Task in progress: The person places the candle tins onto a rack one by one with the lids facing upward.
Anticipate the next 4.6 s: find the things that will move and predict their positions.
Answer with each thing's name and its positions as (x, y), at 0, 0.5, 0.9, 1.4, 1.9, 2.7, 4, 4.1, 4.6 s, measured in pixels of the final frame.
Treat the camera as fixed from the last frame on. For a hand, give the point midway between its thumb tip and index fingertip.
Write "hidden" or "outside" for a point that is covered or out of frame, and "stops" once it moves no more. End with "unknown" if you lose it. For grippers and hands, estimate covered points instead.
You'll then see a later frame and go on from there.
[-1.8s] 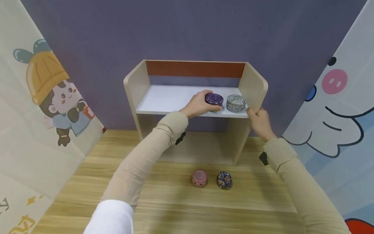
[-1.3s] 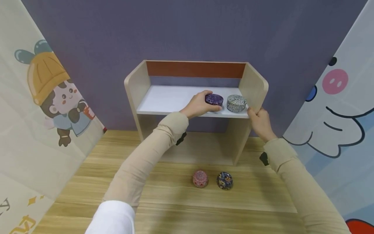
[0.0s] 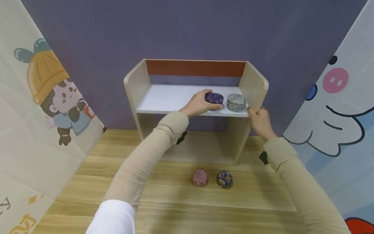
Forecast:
left hand: (219, 97) (219, 95) (215, 89) (215, 86) (214, 103) (212, 143) (207, 183) stops

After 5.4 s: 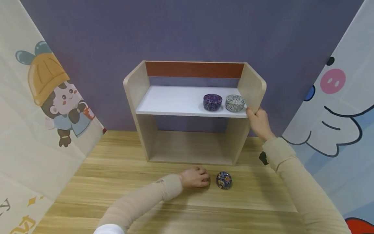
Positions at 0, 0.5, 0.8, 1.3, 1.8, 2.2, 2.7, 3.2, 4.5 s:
pink heart-patterned candle tin: hidden hidden hidden hidden hidden (202, 164) (201, 161) (198, 159) (195, 162)
left hand: (206, 183) (207, 183) (207, 183) (206, 182) (206, 173) (206, 164) (207, 162) (203, 159) (201, 163)

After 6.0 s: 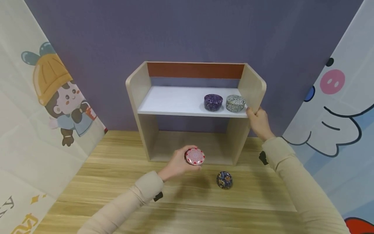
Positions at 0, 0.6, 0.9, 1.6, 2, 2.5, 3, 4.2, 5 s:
pink heart-patterned candle tin: (195, 157) (192, 142) (190, 131) (189, 111) (189, 103) (189, 99) (189, 98) (188, 100) (188, 100)
left hand: (201, 159) (199, 142) (197, 131) (196, 110) (194, 102) (195, 97) (194, 95) (193, 98) (193, 98)

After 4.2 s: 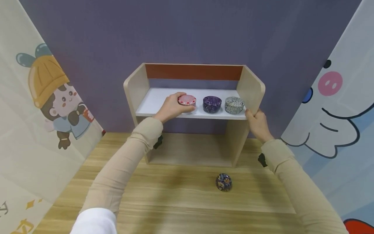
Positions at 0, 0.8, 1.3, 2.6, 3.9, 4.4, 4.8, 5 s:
left hand: (192, 100) (191, 100) (191, 99) (192, 88) (207, 155) (212, 178) (221, 184) (226, 186)

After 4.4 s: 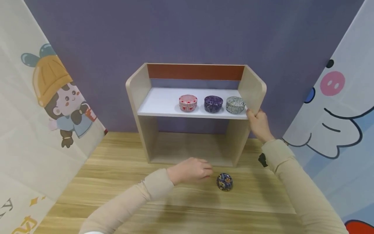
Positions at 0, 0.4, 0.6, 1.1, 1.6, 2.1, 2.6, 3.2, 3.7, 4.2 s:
dark blue floral candle tin: (225, 182) (225, 182) (225, 182) (225, 182) hidden hidden hidden hidden (228, 172) (226, 171)
left hand: (213, 177) (221, 183) (226, 185) (229, 188) (229, 187) (231, 186) (230, 185) (230, 185) (230, 176) (229, 172)

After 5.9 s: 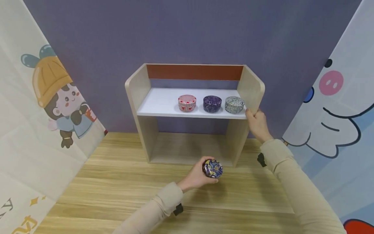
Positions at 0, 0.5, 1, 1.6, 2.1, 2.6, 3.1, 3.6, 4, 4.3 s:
dark blue floral candle tin: (213, 169) (209, 170) (204, 167) (192, 158) (180, 147) (173, 138) (169, 127) (162, 113) (162, 104) (161, 100)
left hand: (219, 171) (216, 172) (211, 169) (199, 159) (186, 148) (179, 138) (175, 127) (167, 112) (167, 102) (166, 99)

